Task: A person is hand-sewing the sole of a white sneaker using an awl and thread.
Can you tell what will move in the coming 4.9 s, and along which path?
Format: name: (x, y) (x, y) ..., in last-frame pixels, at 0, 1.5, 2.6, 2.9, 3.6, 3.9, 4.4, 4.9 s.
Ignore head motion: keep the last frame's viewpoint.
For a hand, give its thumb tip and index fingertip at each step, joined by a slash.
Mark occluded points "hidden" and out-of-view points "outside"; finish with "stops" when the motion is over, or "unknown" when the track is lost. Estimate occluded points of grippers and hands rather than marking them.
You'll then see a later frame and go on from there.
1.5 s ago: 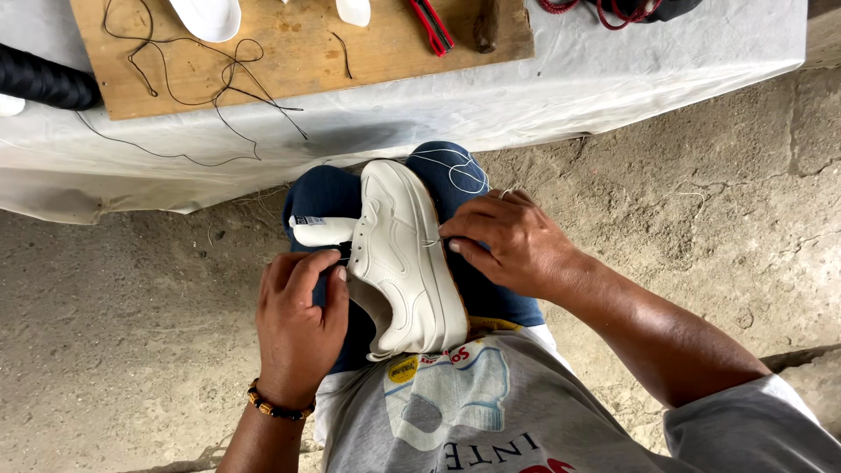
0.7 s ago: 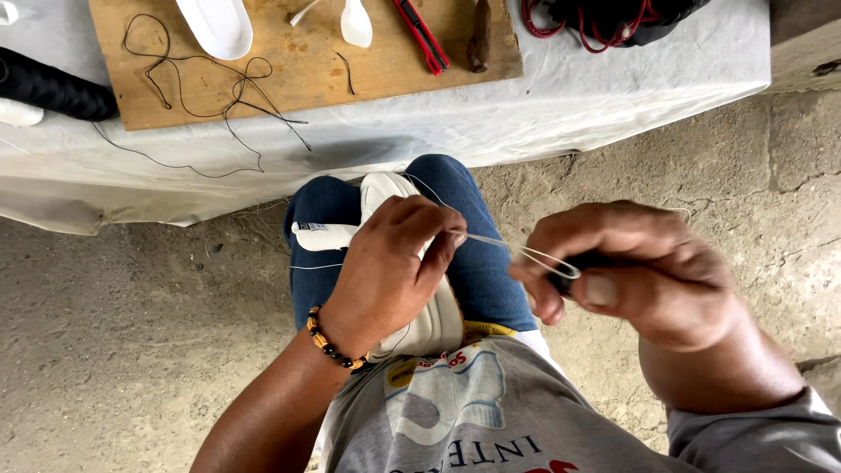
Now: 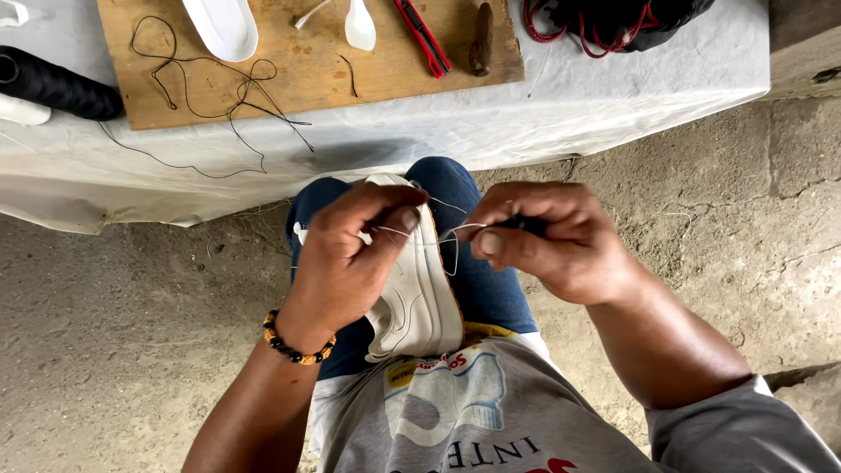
white sneaker: (413, 279) (413, 279) (404, 261) stops
sewing awl with dark handle: (515, 227) (465, 244) hidden hidden (536, 207) (470, 277) (461, 262) (465, 265)
white sewing thread: (436, 238) (451, 206) (455, 220) (454, 219) (465, 214) stops
left hand: (415, 216)/(427, 201) (354, 284)/(347, 281) (338, 267)/(303, 276) (319, 263)/(278, 284) (341, 286)/(328, 261) (430, 284)/(424, 258) (426, 280)/(424, 264) (425, 279)/(419, 266)
right hand: (480, 243)/(465, 235) (449, 243)/(453, 246) (412, 276)/(452, 266) (414, 275)/(451, 266) (500, 208)/(506, 189) (451, 286)/(444, 259) (472, 269)/(451, 252) (454, 267)/(435, 247)

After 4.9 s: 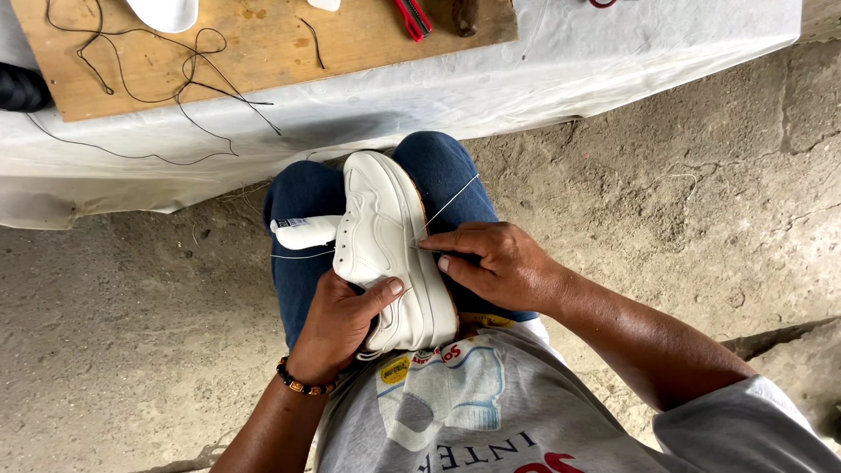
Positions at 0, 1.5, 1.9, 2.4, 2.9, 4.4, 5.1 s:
sewing awl with dark handle: (453, 256) hidden hidden (434, 241) (431, 238) (433, 248) hidden
white sewing thread: (451, 201) (451, 201) (451, 201) (304, 257) (322, 294) (299, 263) (439, 235)
left hand: (410, 275)/(404, 260) (407, 276)/(399, 250) (404, 279)/(400, 257) (366, 281)/(370, 256) (311, 323)/(318, 315) (270, 271)/(269, 292) (312, 278)/(308, 261)
right hand: (441, 259)/(420, 238) (430, 249)/(414, 252) (422, 253)/(415, 257) (431, 250)/(423, 245) (427, 252)/(421, 240) (440, 252)/(428, 258) (444, 248)/(430, 236)

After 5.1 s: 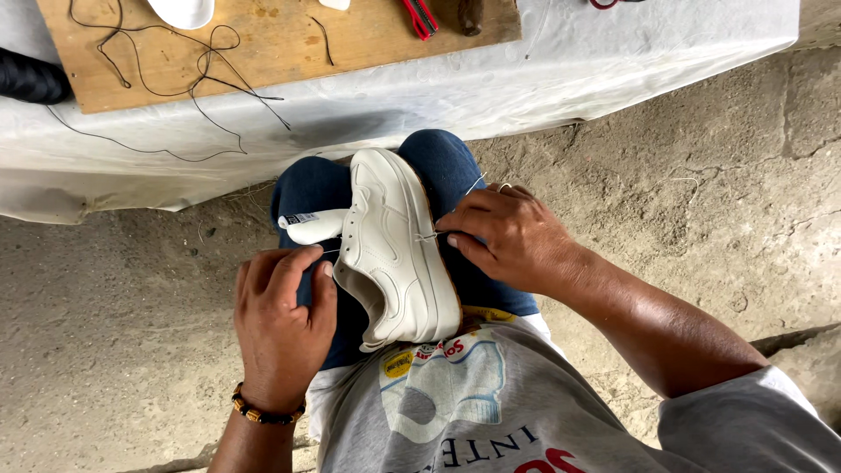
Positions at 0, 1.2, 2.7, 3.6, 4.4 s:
sewing awl with dark handle: hidden (468, 220) (465, 239) hidden hidden
white sewing thread: (447, 223) (434, 193) (446, 210) (476, 216) (452, 204)
left hand: (321, 267)/(318, 250) (423, 215)/(434, 199) (355, 272)/(350, 250) (346, 287)/(348, 277) (303, 245)/(270, 273)
right hand: (450, 240)/(437, 228) (437, 231)/(438, 231) (450, 238)/(436, 216) (409, 265)/(442, 229) (406, 264)/(438, 247)

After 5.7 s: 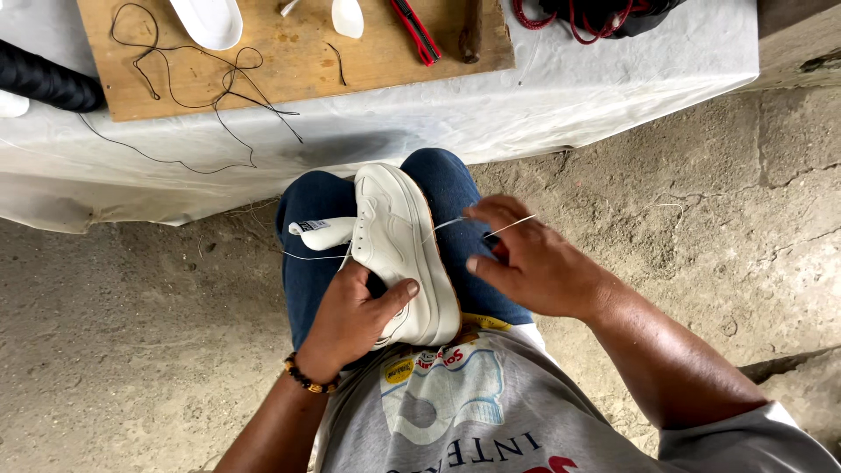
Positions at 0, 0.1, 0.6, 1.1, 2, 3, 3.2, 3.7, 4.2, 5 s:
sewing awl with dark handle: (491, 246) (484, 263) (497, 265) (515, 256) (458, 257) (450, 258) (444, 256) hidden hidden (437, 244)
white sewing thread: (480, 226) (476, 239) (465, 252) (460, 242) (439, 231) stops
left hand: (417, 276)/(411, 263) (416, 274)/(410, 259) (415, 273)/(412, 242) (414, 271)/(412, 240) (417, 272)/(417, 251) (413, 273)/(412, 254) (412, 275)/(407, 254) (412, 273)/(411, 260) (408, 278)/(407, 265) (404, 296)/(392, 289)
right hand: (472, 259)/(467, 220) (473, 268)/(461, 233) (494, 271)/(472, 243) (515, 268)/(492, 235) (453, 260)/(431, 238) (447, 259)/(425, 245) (446, 254)/(427, 247) (439, 258)/(422, 260) (432, 257)/(420, 260) (437, 254)/(427, 247)

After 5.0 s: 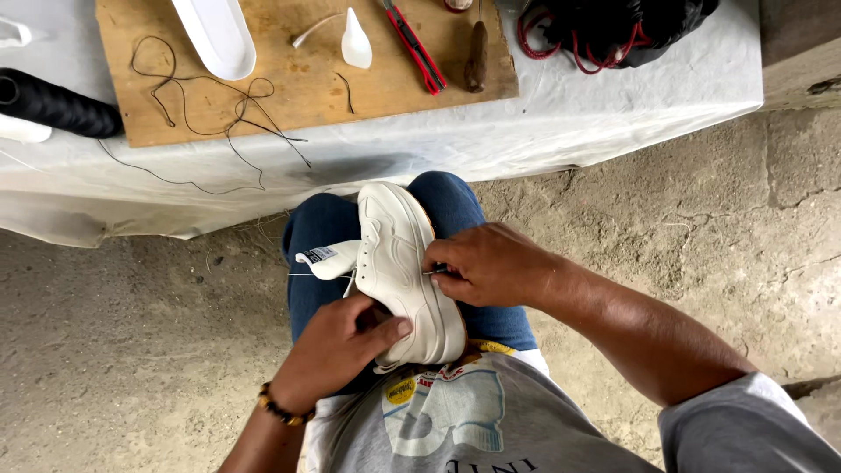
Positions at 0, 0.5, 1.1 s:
white sewing thread: (305, 275) (363, 311) (307, 309)
left hand: (407, 322)/(395, 313) (364, 314)/(381, 315) (396, 301)/(417, 274)

